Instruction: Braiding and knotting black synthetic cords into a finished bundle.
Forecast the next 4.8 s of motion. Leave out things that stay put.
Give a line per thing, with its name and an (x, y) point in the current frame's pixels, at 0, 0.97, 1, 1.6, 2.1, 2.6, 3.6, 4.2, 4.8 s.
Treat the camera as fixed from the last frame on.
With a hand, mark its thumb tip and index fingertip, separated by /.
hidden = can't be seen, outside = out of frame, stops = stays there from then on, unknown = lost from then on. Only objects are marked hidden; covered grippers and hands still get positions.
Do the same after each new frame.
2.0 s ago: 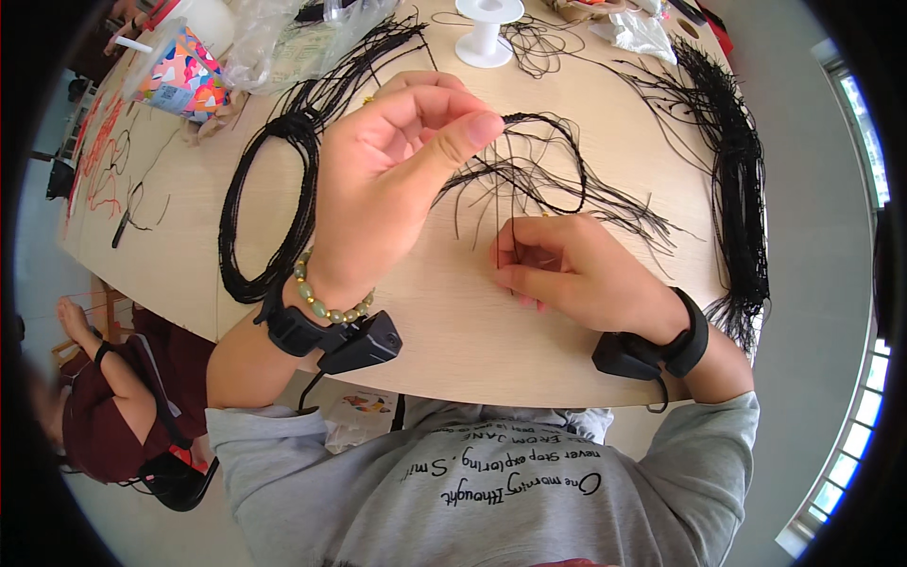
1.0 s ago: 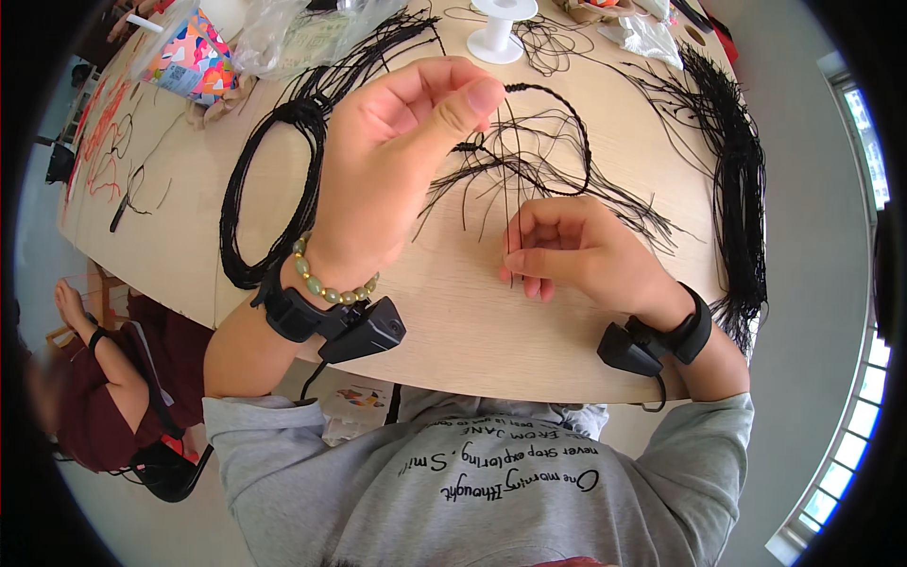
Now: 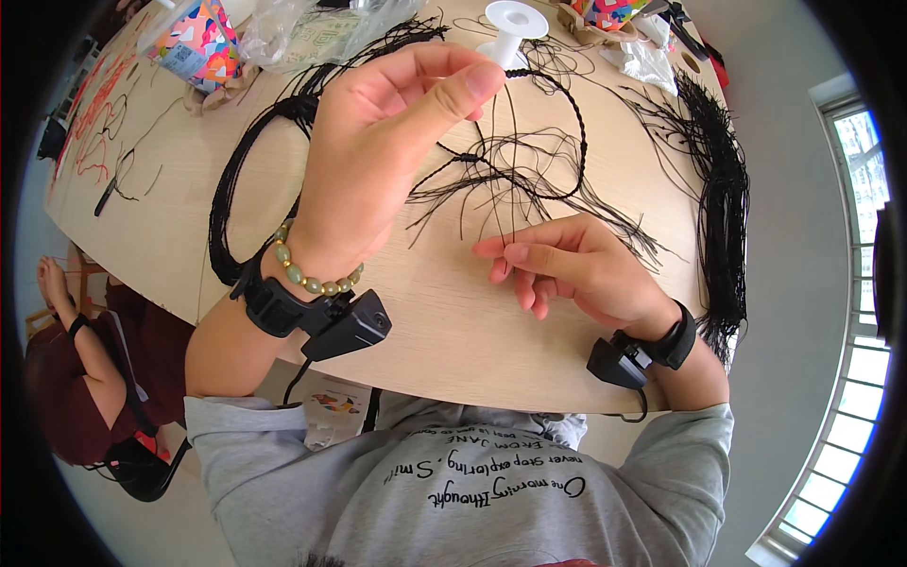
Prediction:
black braided cord: (558, 85) (562, 83) (561, 80) (581, 147) (583, 187) (580, 213) (581, 218) (589, 236) (527, 19)
left hand: (491, 80)/(495, 72) (492, 84)/(501, 72) (490, 81)/(499, 72) (525, 137)/(530, 125) (547, 181)/(526, 174) (559, 266)/(498, 224) (557, 243)/(525, 216) (546, 273)/(531, 241) (455, 55)/(463, 68)
right hand: (513, 251)/(483, 255) (510, 253)/(489, 253) (510, 256)/(492, 250) (543, 346)/(552, 347) (570, 352)/(577, 370) (583, 383)/(602, 399) (587, 374)/(594, 384) (632, 384)/(607, 404) (596, 343)/(569, 325)

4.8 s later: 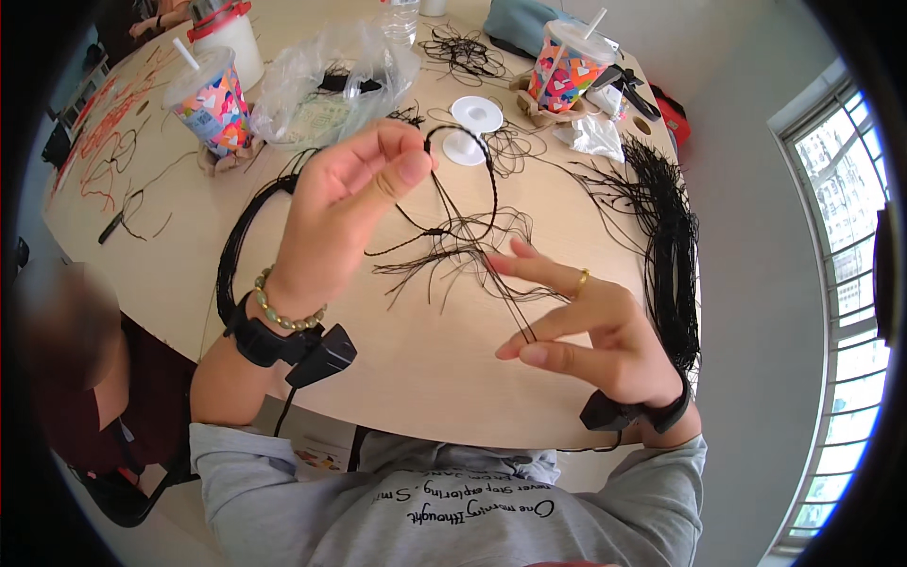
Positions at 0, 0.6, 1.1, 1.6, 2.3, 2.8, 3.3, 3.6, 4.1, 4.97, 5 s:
black braided cord: (471, 133) (473, 136) (506, 184) (510, 237) (516, 243) (492, 292) (483, 303) (473, 295) (475, 286) (527, 306) (527, 305)
left hand: (421, 164)/(428, 169) (434, 159)/(450, 173) (462, 204)/(462, 207) (492, 267)/(493, 260) (493, 275)/(492, 254) (466, 315)/(527, 259) (460, 303)/(472, 291) (452, 298)/(458, 287) (452, 284)/(452, 278) (485, 323)/(511, 293) (481, 322)/(510, 291)
right hand: (532, 371)/(511, 358) (507, 339)/(490, 344) (522, 336)/(511, 315) (521, 295)/(508, 261) (523, 287)/(532, 278) (507, 312)/(516, 296) (512, 312)/(515, 297) (522, 310)/(519, 297) (531, 306)/(527, 302) (598, 291)/(568, 302) (595, 287)/(564, 296)

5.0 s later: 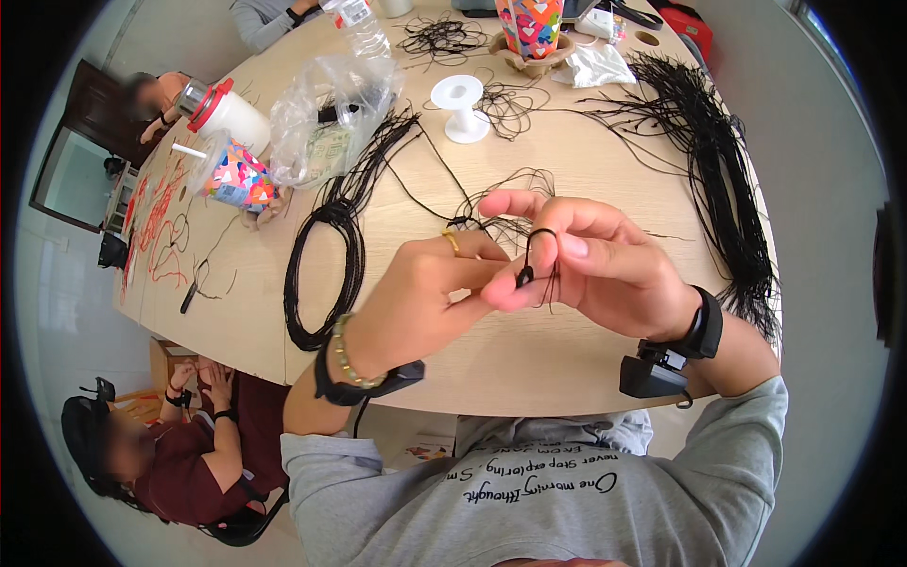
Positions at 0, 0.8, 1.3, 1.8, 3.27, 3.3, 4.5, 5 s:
black braided cord: (526, 272) (507, 320) (504, 323) (512, 291) (513, 281) (514, 281) (542, 236) (554, 272)
left hand: (501, 296)/(521, 260) (470, 347)/(460, 364) (463, 348)/(456, 356) (446, 304)/(468, 299) (474, 321)/(485, 308) (473, 320)/(486, 305) (347, 283)/(530, 259) (316, 286)/(522, 313)
right hand: (576, 238)/(537, 257) (525, 290)/(494, 317) (520, 311)/(505, 335) (530, 309)/(525, 336) (543, 312)/(542, 305) (544, 313)/(542, 304) (555, 269)/(571, 262) (575, 295)/(592, 285)

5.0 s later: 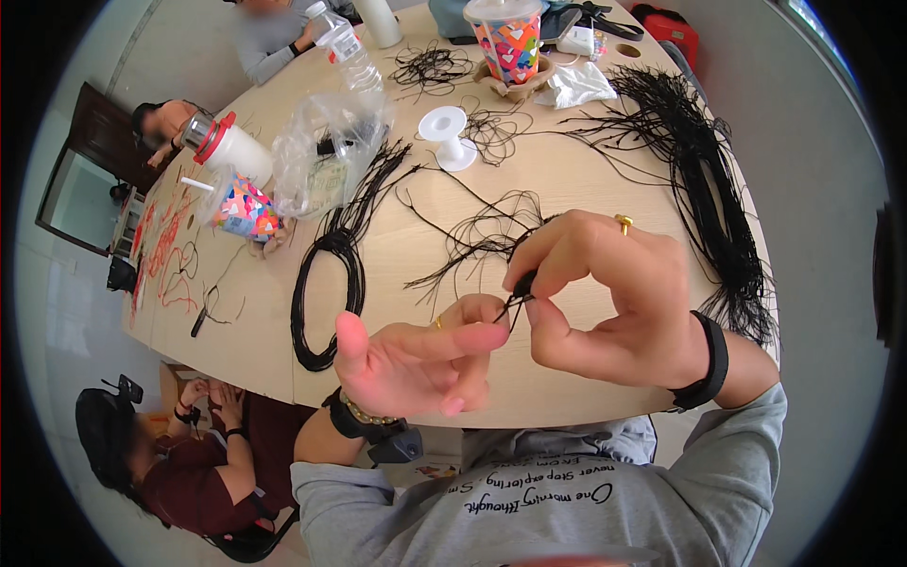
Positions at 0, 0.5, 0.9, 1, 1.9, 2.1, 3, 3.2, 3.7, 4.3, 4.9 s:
black braided cord: (523, 286) (516, 324) (518, 328) (512, 339) (532, 286) (526, 281) (530, 274) (527, 274) (526, 273) (525, 268) (523, 255)
left hand: (315, 307)/(496, 325) (276, 330)/(480, 406) (329, 313)/(463, 421) (339, 327)/(458, 426) (456, 315)/(489, 263) (477, 311)/(494, 261) (502, 296)/(498, 282) (497, 300)/(492, 281) (495, 302)/(495, 287) (490, 293)/(494, 275) (409, 265)/(412, 191)
right hand: (546, 306)/(557, 296) (533, 343)/(547, 328) (533, 345)/(547, 330) (530, 354)/(542, 344) (546, 301)/(553, 290) (539, 298)/(549, 287) (541, 294)/(547, 279) (537, 298)/(543, 283) (532, 297)/(527, 246) (525, 288)/(522, 242) (529, 272)/(532, 228)

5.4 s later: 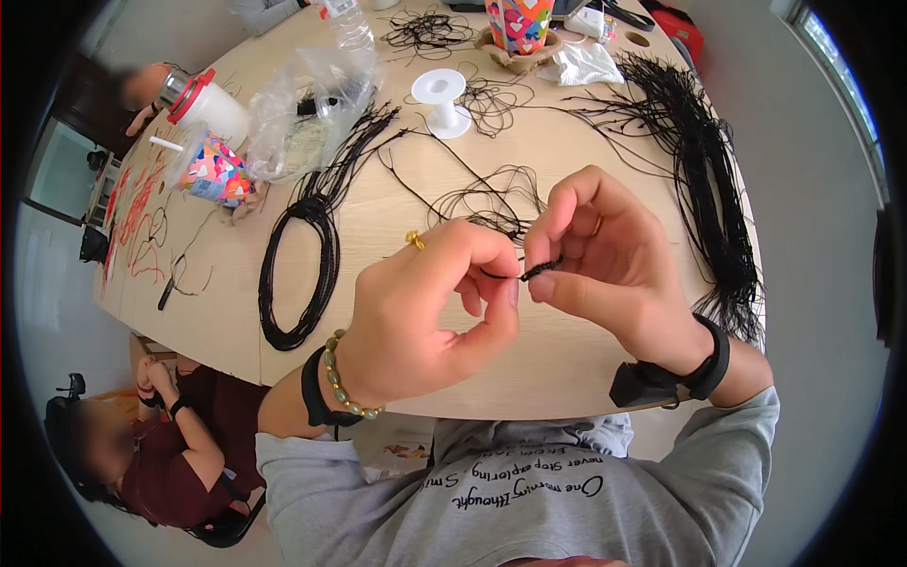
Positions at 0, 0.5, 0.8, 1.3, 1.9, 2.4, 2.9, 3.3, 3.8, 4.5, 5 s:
black braided cord: (539, 269) (544, 283) (538, 290) (535, 303) (536, 306) (538, 307) (543, 295) (549, 290) (562, 302) (573, 317) (574, 310)
left hand: (505, 283)/(503, 261) (511, 294)/(516, 281) (513, 298)/(516, 283) (503, 316)/(509, 300) (504, 321)/(509, 308) (501, 321)/(520, 306) (497, 313)/(519, 300) (496, 319)/(519, 295) (512, 318)/(525, 306) (525, 348)/(539, 333) (522, 349)/(537, 334)
right hand: (539, 294)/(555, 226) (547, 304)/(552, 253) (555, 300)/(543, 273) (550, 311)/(538, 289) (553, 314)/(543, 291) (547, 311)/(541, 295) (545, 309)/(542, 280) (548, 314)/(544, 273) (553, 313)/(549, 282) (562, 329)/(559, 305) (557, 326)/(555, 302)

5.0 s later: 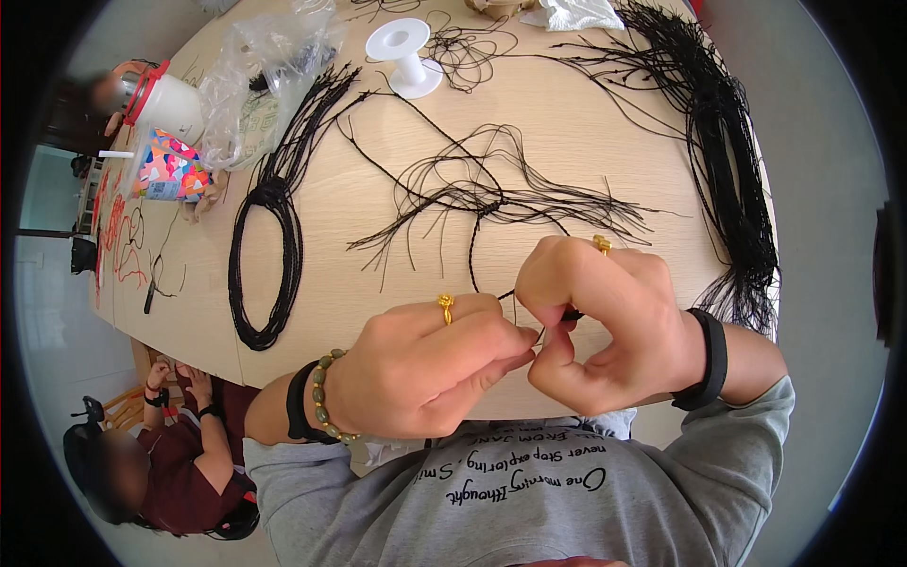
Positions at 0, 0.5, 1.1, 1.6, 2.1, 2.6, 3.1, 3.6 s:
black braided cord: (570, 315) (555, 299) (537, 264) (524, 283) (534, 290) (550, 311) (558, 324) (559, 332)
left hand: (507, 356)/(524, 344) (493, 335)/(497, 328) (485, 279)/(480, 231) (493, 310)/(490, 315) (501, 319)/(495, 330) (506, 345)/(495, 354) (515, 361)/(496, 364) (511, 377)/(493, 375)
right hand: (549, 333)/(545, 311) (558, 313)/(548, 284) (549, 289)/(560, 234) (534, 295)/(523, 267) (534, 310)/(519, 270) (539, 330)/(528, 294) (553, 337)/(541, 316) (544, 349)/(539, 327)

